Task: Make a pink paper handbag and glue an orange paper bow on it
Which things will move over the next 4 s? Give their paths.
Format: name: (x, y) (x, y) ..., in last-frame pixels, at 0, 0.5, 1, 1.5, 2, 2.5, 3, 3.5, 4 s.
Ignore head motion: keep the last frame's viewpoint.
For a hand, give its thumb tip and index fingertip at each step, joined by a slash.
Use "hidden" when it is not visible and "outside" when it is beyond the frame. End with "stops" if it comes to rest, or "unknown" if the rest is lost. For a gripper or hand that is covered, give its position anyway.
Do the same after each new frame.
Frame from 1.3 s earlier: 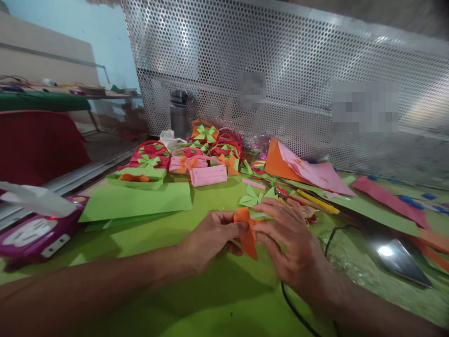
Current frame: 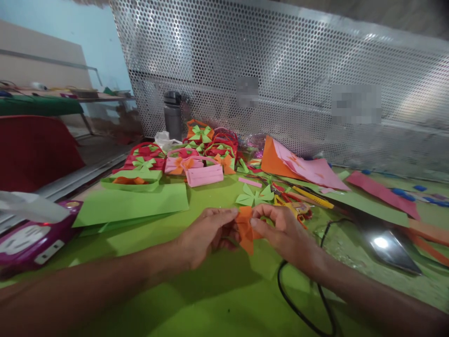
orange paper bow: (245, 228) (247, 228) (251, 222) (246, 223) (245, 227) (247, 224) (244, 226) (244, 219) (245, 217)
left hand: (242, 211)/(245, 226) (251, 230)/(246, 234) (247, 225)/(242, 233) (257, 236)/(251, 229) (249, 223)/(251, 241) (242, 215)/(243, 233) (248, 224)/(246, 231) (244, 214)/(238, 224) (243, 215)/(240, 230)
right hand: (252, 221)/(251, 224) (252, 219)/(251, 223) (256, 214)/(257, 219) (252, 217)/(253, 222) (251, 219)/(254, 225) (254, 216)/(255, 221) (249, 219)/(250, 225) (261, 196)/(253, 217) (253, 202)/(251, 213)

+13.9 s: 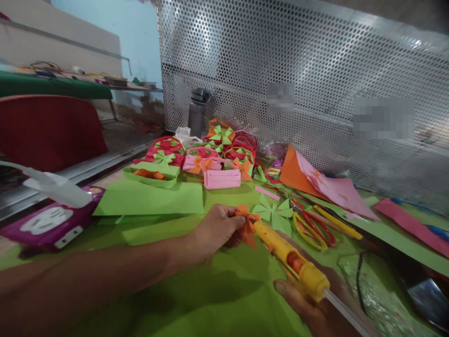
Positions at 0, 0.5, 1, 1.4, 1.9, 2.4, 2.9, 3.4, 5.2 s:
orange paper bow: (246, 226) (245, 222) (259, 241) (259, 245) (260, 248) (260, 251) (256, 250) (253, 239) (261, 243)
yellow hot glue gun with glue stick: (292, 259) (298, 237) (303, 215) (288, 217) (286, 219) (284, 220) (281, 224) hidden (293, 225)
left hand: (247, 220)/(250, 226) (246, 218)/(248, 223) (263, 239)/(260, 254) (266, 244)/(263, 258) (269, 248)/(266, 261) (270, 249)/(268, 258) (276, 254)/(273, 254) (260, 237)/(259, 234) (273, 247)/(270, 239)

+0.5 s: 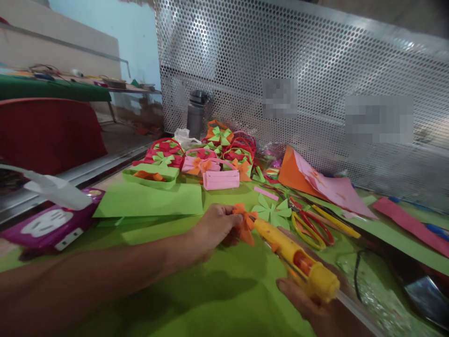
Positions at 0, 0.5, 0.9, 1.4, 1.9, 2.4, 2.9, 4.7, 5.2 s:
orange paper bow: (244, 223) (260, 242) (261, 247) (261, 250) (262, 253) (259, 253) (255, 241) (266, 245) (264, 253)
yellow hot glue gun with glue stick: (296, 236) (301, 215) (286, 217) (284, 219) (282, 220) (279, 224) hidden (291, 225) (288, 228)
left hand: (245, 218)/(247, 224) (261, 239)/(259, 253) (265, 244)/(262, 257) (268, 248)/(265, 261) (268, 249)/(267, 258) (274, 254)/(272, 254) (259, 237)/(257, 234) (272, 246)/(269, 239) (271, 245)/(256, 246)

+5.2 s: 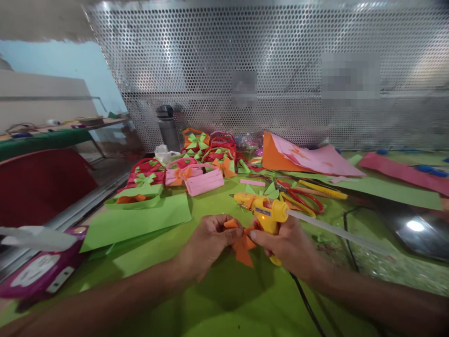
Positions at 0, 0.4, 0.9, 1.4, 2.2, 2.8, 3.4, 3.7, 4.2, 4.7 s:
orange paper bow: (241, 241) (242, 234) (224, 212) (221, 242) stops
yellow hot glue gun with glue stick: (265, 211) (269, 207) (268, 196) (266, 200) (273, 200) (253, 213) (226, 196) (227, 197) (228, 197) (230, 199)
left hand: (250, 231)/(240, 236) (252, 236)/(245, 226) (232, 212)/(227, 196) (238, 214)/(234, 209) (213, 187)/(219, 189) (248, 225)/(254, 222) (227, 204)/(222, 195) (228, 208)/(222, 198) (228, 210)/(226, 201) (229, 212)/(221, 203)
right hand: (251, 233)/(254, 234) (253, 226)/(256, 226) (253, 211)/(250, 206) (259, 205)/(246, 215) (262, 206)/(254, 210) (244, 224)/(230, 207) (252, 222)/(247, 191) (279, 196)/(273, 192) (279, 198)/(279, 215) (278, 198)/(281, 219)

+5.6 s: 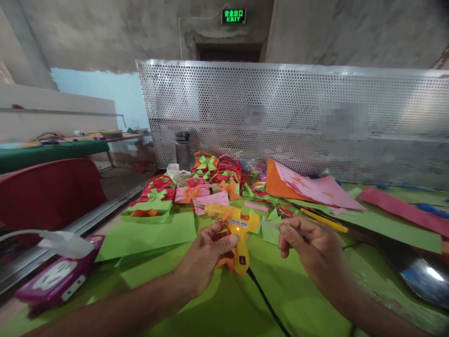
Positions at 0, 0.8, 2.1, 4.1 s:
left hand: (236, 235)/(225, 228) (240, 239)/(234, 230) (240, 238)/(235, 232) unknown
right hand: (280, 224)/(282, 241) (278, 227)/(283, 249) (279, 230)/(284, 252) unknown

